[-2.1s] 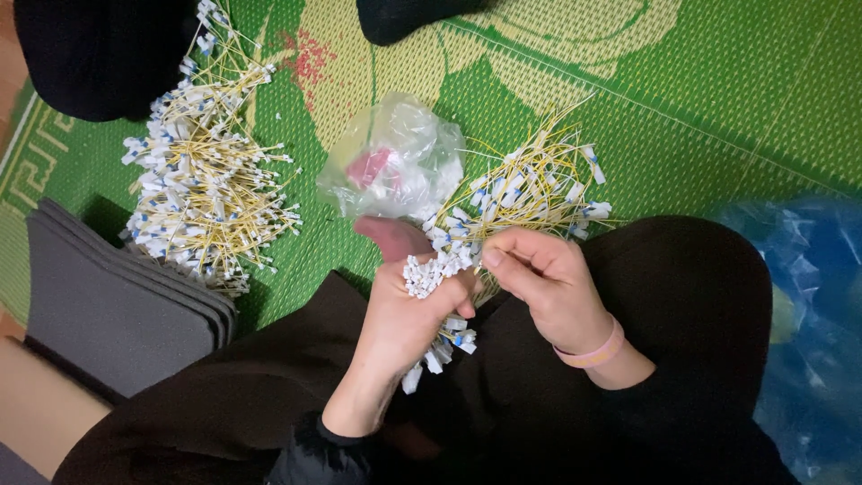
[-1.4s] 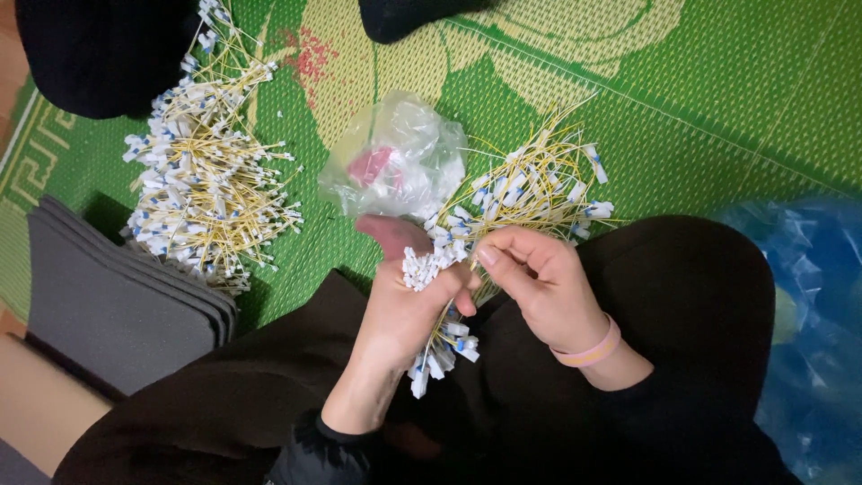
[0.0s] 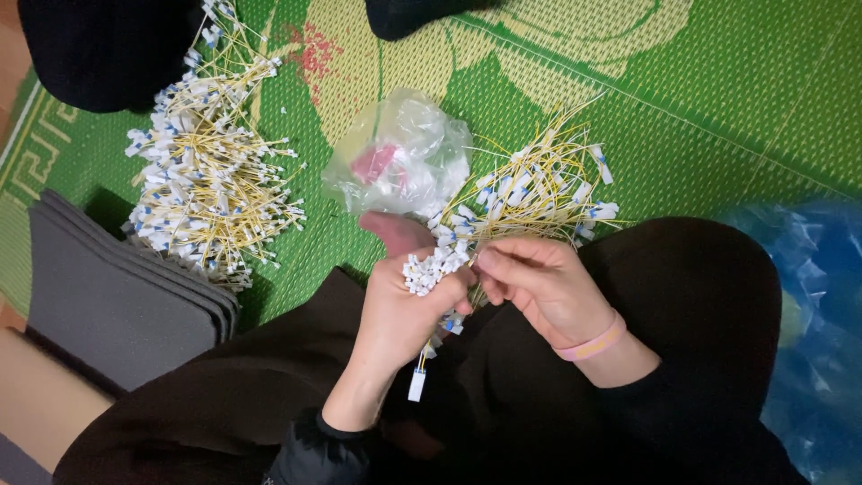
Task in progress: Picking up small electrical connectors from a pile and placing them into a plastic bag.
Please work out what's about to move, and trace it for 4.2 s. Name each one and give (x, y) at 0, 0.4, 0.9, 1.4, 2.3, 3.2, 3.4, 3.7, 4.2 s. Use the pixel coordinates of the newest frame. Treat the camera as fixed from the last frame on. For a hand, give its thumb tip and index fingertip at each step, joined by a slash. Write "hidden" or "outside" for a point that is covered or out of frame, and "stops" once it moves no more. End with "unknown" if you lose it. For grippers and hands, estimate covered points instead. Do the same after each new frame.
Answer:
left hand: (471, 282)/(470, 297) (468, 289)/(463, 300) (465, 279)/(462, 292) (450, 282)/(458, 283) (471, 289)/(463, 314) (469, 300)/(466, 320) (462, 304)/(458, 323) (470, 302)/(463, 323) (471, 300)/(463, 324)
right hand: (487, 256)/(473, 254) (484, 258)/(482, 264) (493, 253)/(473, 234) (492, 248)/(480, 253) (494, 263)/(475, 251) (492, 265)/(473, 256) (480, 266)/(466, 259) (488, 262)/(471, 254) (489, 275)/(474, 260)

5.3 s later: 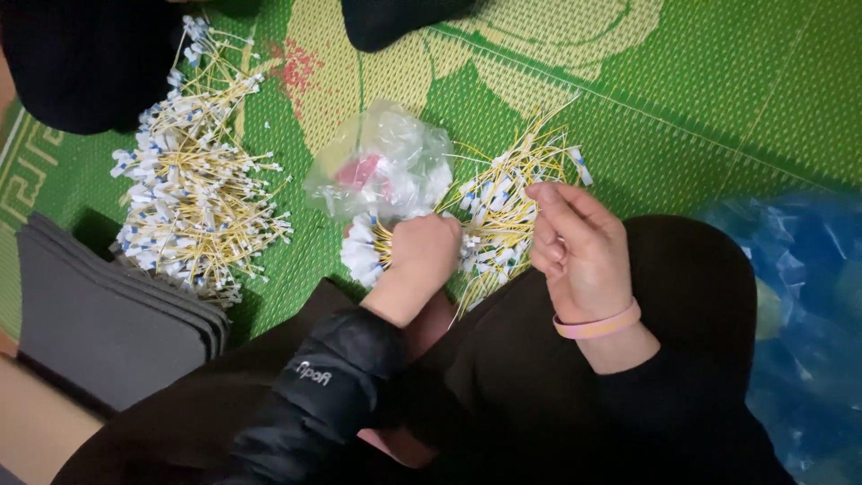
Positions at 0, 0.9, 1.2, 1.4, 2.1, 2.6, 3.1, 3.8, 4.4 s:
bundle of yellow wires with white connectors: (397, 248) (415, 300) (414, 288) (400, 276) (427, 308) (431, 305) (421, 303) (383, 301) (339, 311)
yellow wire with white and blue plug: hidden (460, 263) (447, 258) (434, 279) (454, 306) (440, 350) (423, 340) (381, 330) (338, 342)
left hand: (442, 240)/(439, 240) (459, 270)/(454, 277) (447, 254)/(438, 255) (431, 226)/(432, 232) (475, 293)/(462, 309) (472, 297)/(462, 319) (459, 281)/(452, 304) (417, 265)/(408, 304) (377, 289)/(364, 316)
right hand: (543, 190)/(530, 188) (461, 296)/(474, 317) (445, 310)/(449, 335) (436, 348)/(460, 370) (483, 244)/(468, 251) (478, 246)/(474, 263) (493, 242)/(474, 218) (475, 227)/(467, 223) (463, 257)/(451, 250)

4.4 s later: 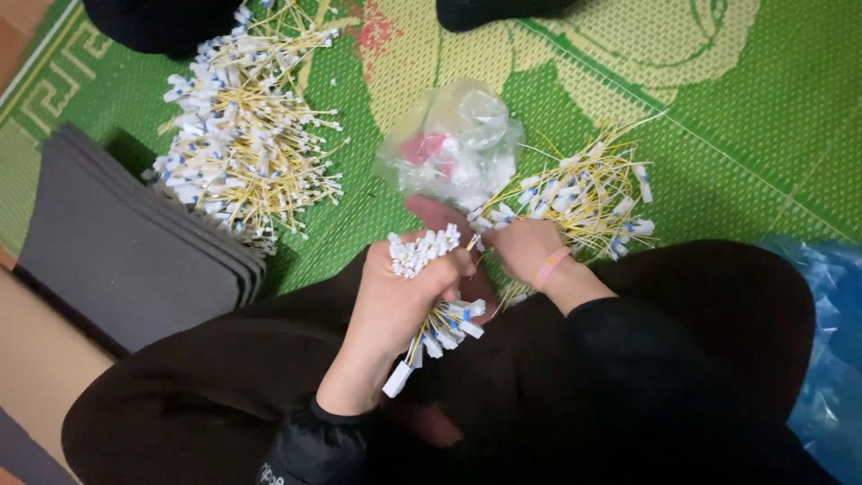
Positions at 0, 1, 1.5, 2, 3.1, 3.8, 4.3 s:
bundle of yellow wires with white connectors: (434, 286) (487, 327) (502, 316) (499, 306) (444, 222) (482, 245) (517, 293)
yellow wire with white and blue plug: (428, 317) (475, 353) (485, 353) (486, 349) hidden hidden hidden
yellow wire with white and blue plug: hidden hidden hidden hidden hidden (512, 255) (521, 307)
left hand: (476, 270)/(459, 295) (534, 327)/(509, 350) (540, 320)/(527, 339) (529, 317)/(515, 334) (486, 220)/(485, 220) (524, 205)/(508, 214) (565, 291)/(552, 287)
right hand: (509, 254)/(496, 245) (538, 296)/(538, 279) (556, 287)/(541, 272) (555, 287)/(540, 277) (664, 192)/(640, 185) (502, 321)/(510, 345) (578, 246)/(562, 253)

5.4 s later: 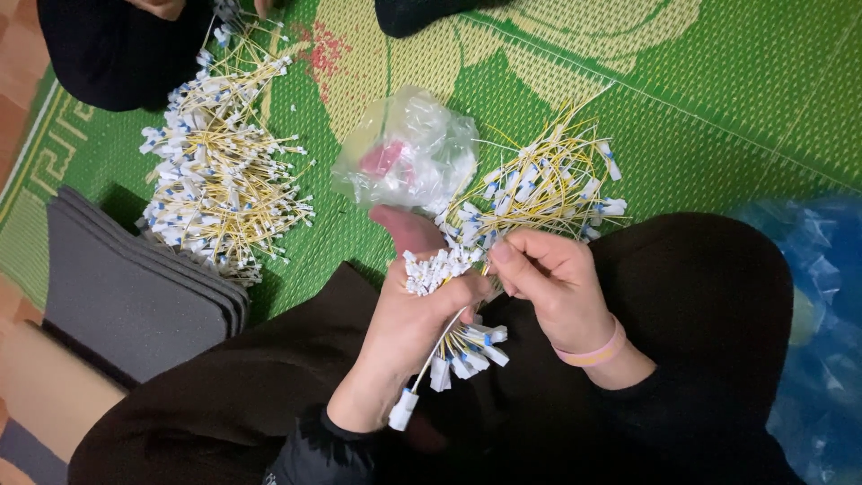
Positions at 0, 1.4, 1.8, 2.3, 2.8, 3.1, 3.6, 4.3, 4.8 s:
bundle of yellow wires with white connectors: (447, 304) (435, 306) (438, 309) (449, 307) (436, 297) (408, 262) (434, 280) (438, 267) (436, 280)
yellow wire with white and blue plug: (442, 337) (426, 338) (423, 338) (429, 332) (430, 321) hidden hidden hidden hidden
yellow wire with white and blue plug: hidden hidden hidden hidden hidden hidden (439, 307) (460, 217) (452, 307)
left hand: (499, 285)/(478, 309) (474, 290)/(464, 310) (471, 289)/(468, 303) (475, 281)/(479, 285) (477, 274)/(471, 310) (460, 260)/(462, 262) (475, 293)/(460, 282) (494, 246)/(470, 241) (468, 265)/(474, 267)
right hand: (491, 238)/(507, 290) (497, 267)/(480, 252) (495, 270)/(477, 256) (492, 264)/(476, 252) (507, 248)/(490, 232) (603, 175)/(594, 162) (516, 255)/(488, 238) (478, 277)/(486, 265) (506, 253)/(487, 244)

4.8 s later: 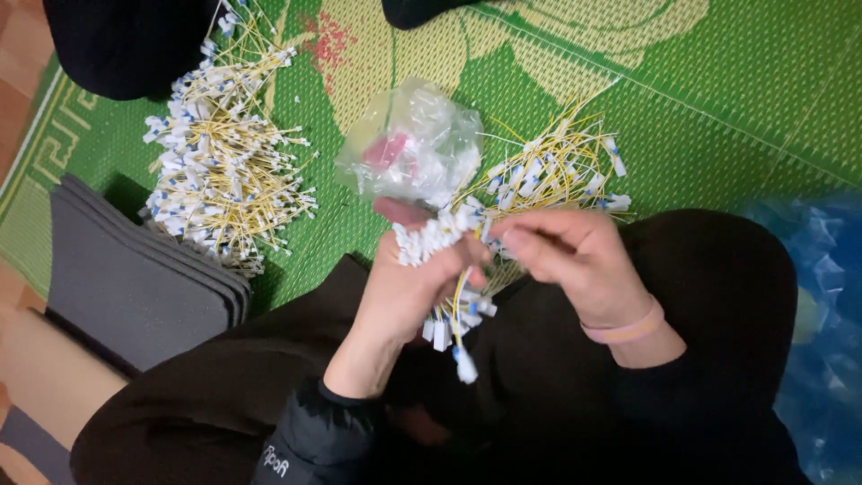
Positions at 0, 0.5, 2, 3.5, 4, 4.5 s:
bundle of yellow wires with white connectors: (442, 269) (459, 282) (441, 285) (442, 297) stops
yellow wire with white and blue plug: (458, 296) (459, 321) (443, 320) (444, 326) (442, 327) (431, 334)
left hand: (475, 255)/(480, 257) (493, 292)/(490, 287) (477, 258)/(477, 284) (485, 304)/(463, 329) (479, 304)/(460, 327) (483, 280)/(466, 314)
right hand: (513, 243)/(494, 235) (515, 238)/(502, 238) (507, 230)/(483, 212) (512, 265)/(503, 249) (513, 262)/(496, 251) (496, 268)/(486, 258)

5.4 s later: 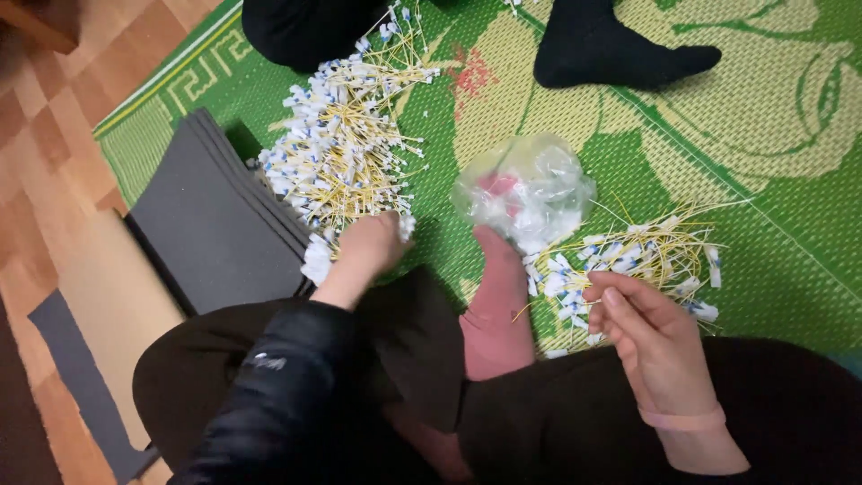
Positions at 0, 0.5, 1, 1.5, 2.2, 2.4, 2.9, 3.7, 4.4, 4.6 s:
bundle of yellow wires with white connectors: (353, 248) (406, 255) stops
clear plastic bag: (528, 191) (527, 180) (565, 202) (581, 224) (579, 218) (576, 214) (593, 205) (583, 163) stops
handful of small white connectors: hidden hidden hidden hidden (580, 222) (580, 216) (595, 200) (649, 246) (708, 320) (711, 314)
left hand: (407, 244)/(388, 228) (462, 175)/(437, 175) (524, 247)/(542, 200) (629, 254)/(666, 257) (546, 196)/(565, 172) (519, 190)/(529, 164) (535, 170)/(540, 151) (516, 145)/(517, 121) (577, 252)/(571, 253) (564, 248)/(563, 252)
right hand: (611, 300)/(594, 280) (530, 203)/(514, 187) (538, 215)/(529, 207) (541, 230)/(537, 241) (584, 182)/(572, 189) (584, 182)/(580, 181) (587, 166)/(573, 183) (640, 196)/(629, 235) (723, 259)/(684, 283) (730, 258)/(693, 277)

